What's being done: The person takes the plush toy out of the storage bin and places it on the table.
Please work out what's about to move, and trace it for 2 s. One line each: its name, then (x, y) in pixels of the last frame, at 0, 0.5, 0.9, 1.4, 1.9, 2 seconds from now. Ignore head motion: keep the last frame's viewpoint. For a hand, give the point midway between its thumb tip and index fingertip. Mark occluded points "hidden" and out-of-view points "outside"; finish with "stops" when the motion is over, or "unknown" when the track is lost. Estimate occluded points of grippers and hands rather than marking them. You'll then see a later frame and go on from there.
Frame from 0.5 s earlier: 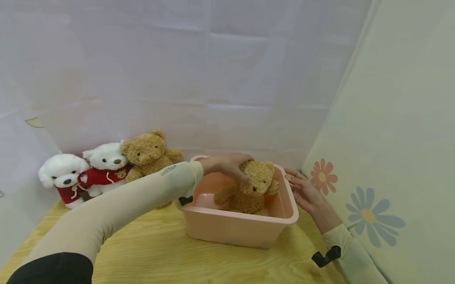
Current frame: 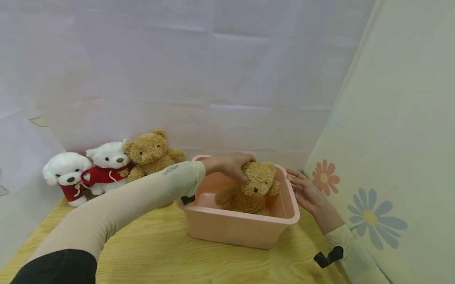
brown teddy bear: (254, 189) (253, 188) (252, 187) (251, 182) (252, 173) (253, 169)
left hand: (259, 174) (257, 173) (257, 171) (259, 168) (260, 157) (259, 153)

